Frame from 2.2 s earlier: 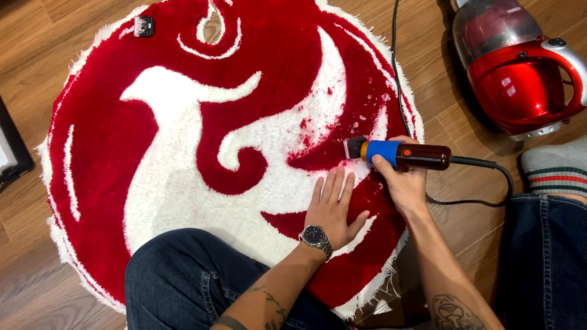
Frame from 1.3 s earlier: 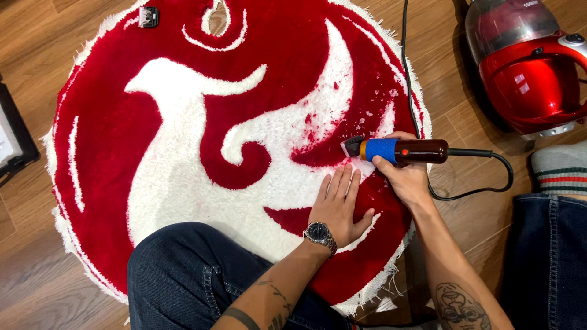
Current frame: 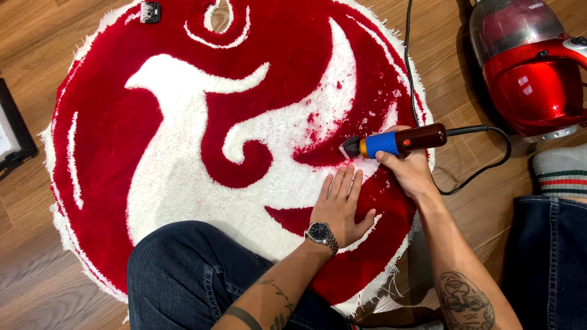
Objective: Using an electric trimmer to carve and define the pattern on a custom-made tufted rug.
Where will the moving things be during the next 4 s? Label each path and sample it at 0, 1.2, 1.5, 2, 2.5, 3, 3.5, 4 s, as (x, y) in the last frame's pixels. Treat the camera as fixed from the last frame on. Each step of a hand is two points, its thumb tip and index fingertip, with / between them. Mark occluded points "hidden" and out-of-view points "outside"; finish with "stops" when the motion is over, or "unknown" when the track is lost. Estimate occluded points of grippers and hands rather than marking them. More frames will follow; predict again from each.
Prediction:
corded electric trimmer with blue grip: (394, 143) (388, 142) (384, 145) (381, 148) (382, 154) (379, 157) (386, 162) (379, 166)
right hand: (376, 154)/(388, 132) (369, 156)/(379, 135) (367, 155)/(376, 141) (362, 157)/(375, 140) (362, 162)/(377, 143) (359, 161)/(375, 144) (364, 164)/(386, 149) (355, 168)/(376, 154)

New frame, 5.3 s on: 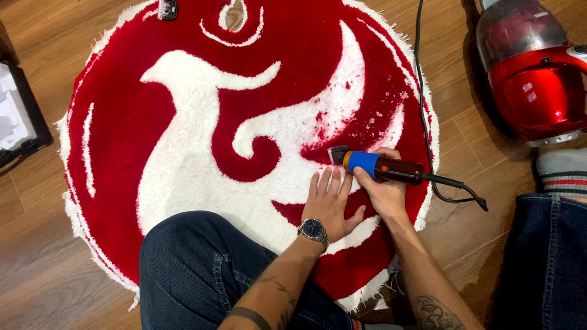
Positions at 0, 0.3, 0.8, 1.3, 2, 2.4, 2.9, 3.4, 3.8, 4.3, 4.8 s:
corded electric trimmer with blue grip: (377, 166) (373, 166) (387, 163) (376, 165) (394, 146) (389, 146) (402, 140) (398, 142) (391, 143) (405, 136) (397, 140)
left hand: (365, 209)/(349, 174) (364, 209)/(349, 175) (352, 206)/(328, 170) (346, 210)/(324, 172) stops
right hand: (354, 168)/(374, 153) (352, 168)/(371, 153) (365, 160)/(384, 149) (356, 161)/(370, 151) (369, 143)/(389, 140) (367, 144)/(381, 148) (380, 138)/(395, 139) (375, 141)/(389, 140) (368, 141)/(382, 145) (382, 134)/(395, 134) (374, 139)/(388, 141)

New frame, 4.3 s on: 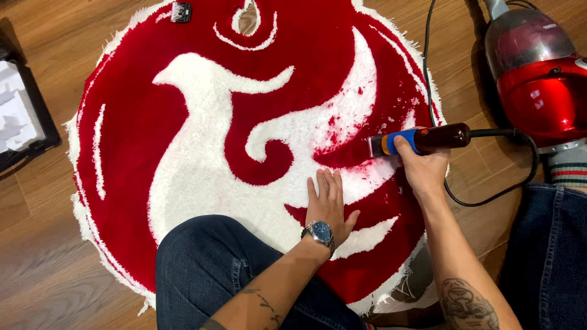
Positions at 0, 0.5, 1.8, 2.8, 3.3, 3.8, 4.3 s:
corded electric trimmer with blue grip: (419, 140) (411, 144) (405, 145) (394, 153) (410, 146) (414, 150) (409, 148)
left hand: (359, 211)/(337, 176) (359, 211)/(337, 176) (359, 212)/(337, 176) (359, 211)/(338, 176) (359, 211)/(338, 176) (354, 186)/(349, 153) (353, 197)/(351, 177)
right hand: (396, 138)/(409, 138) (387, 143)/(401, 145) (382, 143)/(394, 142) (365, 154)/(374, 150) (388, 138)/(399, 149) (394, 140)/(407, 150) (387, 141)/(400, 150)

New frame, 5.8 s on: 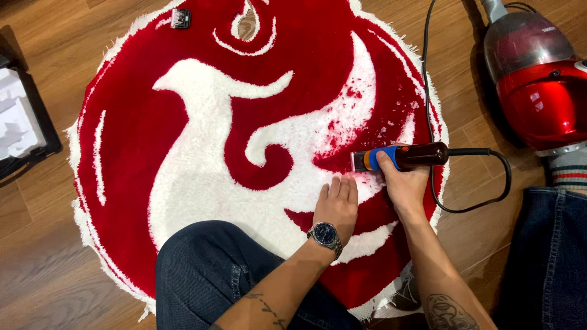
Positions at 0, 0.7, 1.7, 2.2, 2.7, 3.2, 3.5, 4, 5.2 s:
corded electric trimmer with blue grip: (399, 157) (392, 157) (374, 156) (361, 151) (391, 157) (379, 157) (376, 156) (371, 156) (420, 156)
right hand: (376, 155)/(391, 160) (364, 155)/(375, 164) (359, 152)/(365, 158) (340, 148)/(350, 145) (370, 152)/(382, 154) (356, 153)/(366, 161) (358, 151)/(367, 160) (351, 152)/(359, 157) (401, 146)/(414, 148)

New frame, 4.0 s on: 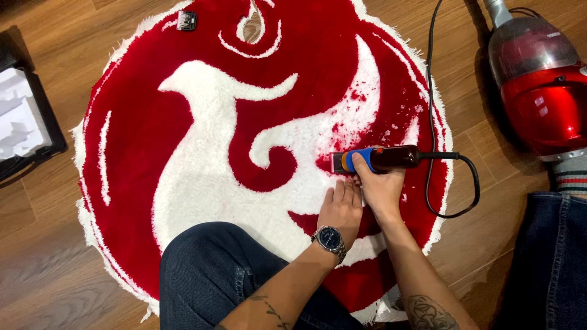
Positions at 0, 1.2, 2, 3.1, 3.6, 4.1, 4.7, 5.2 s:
corded electric trimmer with blue grip: (375, 159) (424, 160) (424, 173) (403, 182) (397, 180) (394, 179) (395, 179) (389, 179)
right hand: (355, 155)/(363, 160) (406, 150)/(418, 152) (409, 166)/(422, 158) (381, 181)/(394, 168) (378, 179)/(390, 165) (377, 177)/(389, 164) (377, 177)/(389, 164) (371, 177)/(382, 164)

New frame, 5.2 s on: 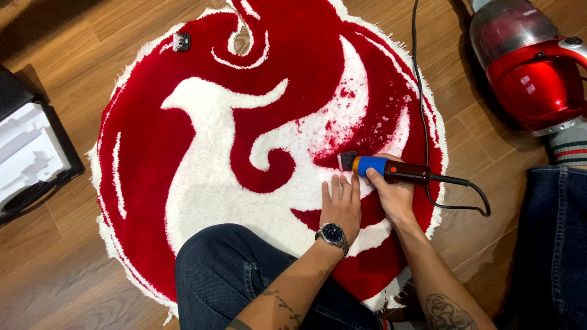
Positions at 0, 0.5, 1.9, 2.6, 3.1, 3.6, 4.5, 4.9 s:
corded electric trimmer with blue grip: (384, 169) (393, 170) (387, 170) (382, 170) (375, 170) (412, 151) (413, 131) (412, 132)
left hand: (358, 207)/(355, 177) (358, 207)/(355, 177) (358, 208)/(355, 177) (358, 207)/(354, 179) (359, 207)/(355, 181) (357, 208)/(355, 178) (359, 211)/(366, 183) (359, 212)/(365, 183)
right hand: (367, 169)/(377, 156) (375, 169)/(386, 156) (370, 169)/(381, 156) (360, 169)/(373, 157) (358, 170)/(369, 156) (398, 142)/(401, 152) (396, 130)/(404, 141) (392, 133)/(400, 144)

